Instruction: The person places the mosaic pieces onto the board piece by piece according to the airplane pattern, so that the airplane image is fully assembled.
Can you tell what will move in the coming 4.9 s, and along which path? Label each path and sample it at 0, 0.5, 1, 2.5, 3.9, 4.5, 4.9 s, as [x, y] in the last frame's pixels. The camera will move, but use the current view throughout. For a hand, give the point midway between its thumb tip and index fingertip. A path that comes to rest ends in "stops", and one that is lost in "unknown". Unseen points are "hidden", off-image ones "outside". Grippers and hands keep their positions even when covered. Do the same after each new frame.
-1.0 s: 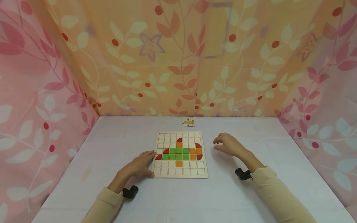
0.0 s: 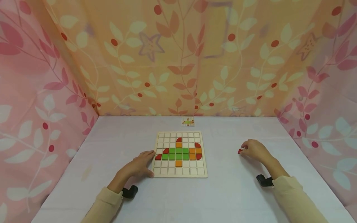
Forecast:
red quarter-circle mosaic piece: [240, 151] [240, 152] [240, 151] [241, 152] [205, 157] [187, 165] [181, 169]
right hand: [242, 153] [243, 153] [240, 154] [242, 155] [205, 159] [186, 168] [181, 172]

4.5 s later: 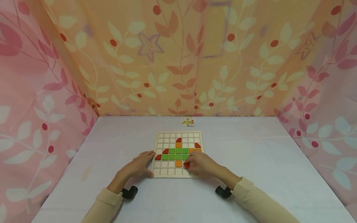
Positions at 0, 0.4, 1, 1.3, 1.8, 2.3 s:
red quarter-circle mosaic piece: [187, 165] [181, 170] stops
right hand: [186, 169] [181, 173] [179, 173] [178, 174] [181, 168] [196, 153]

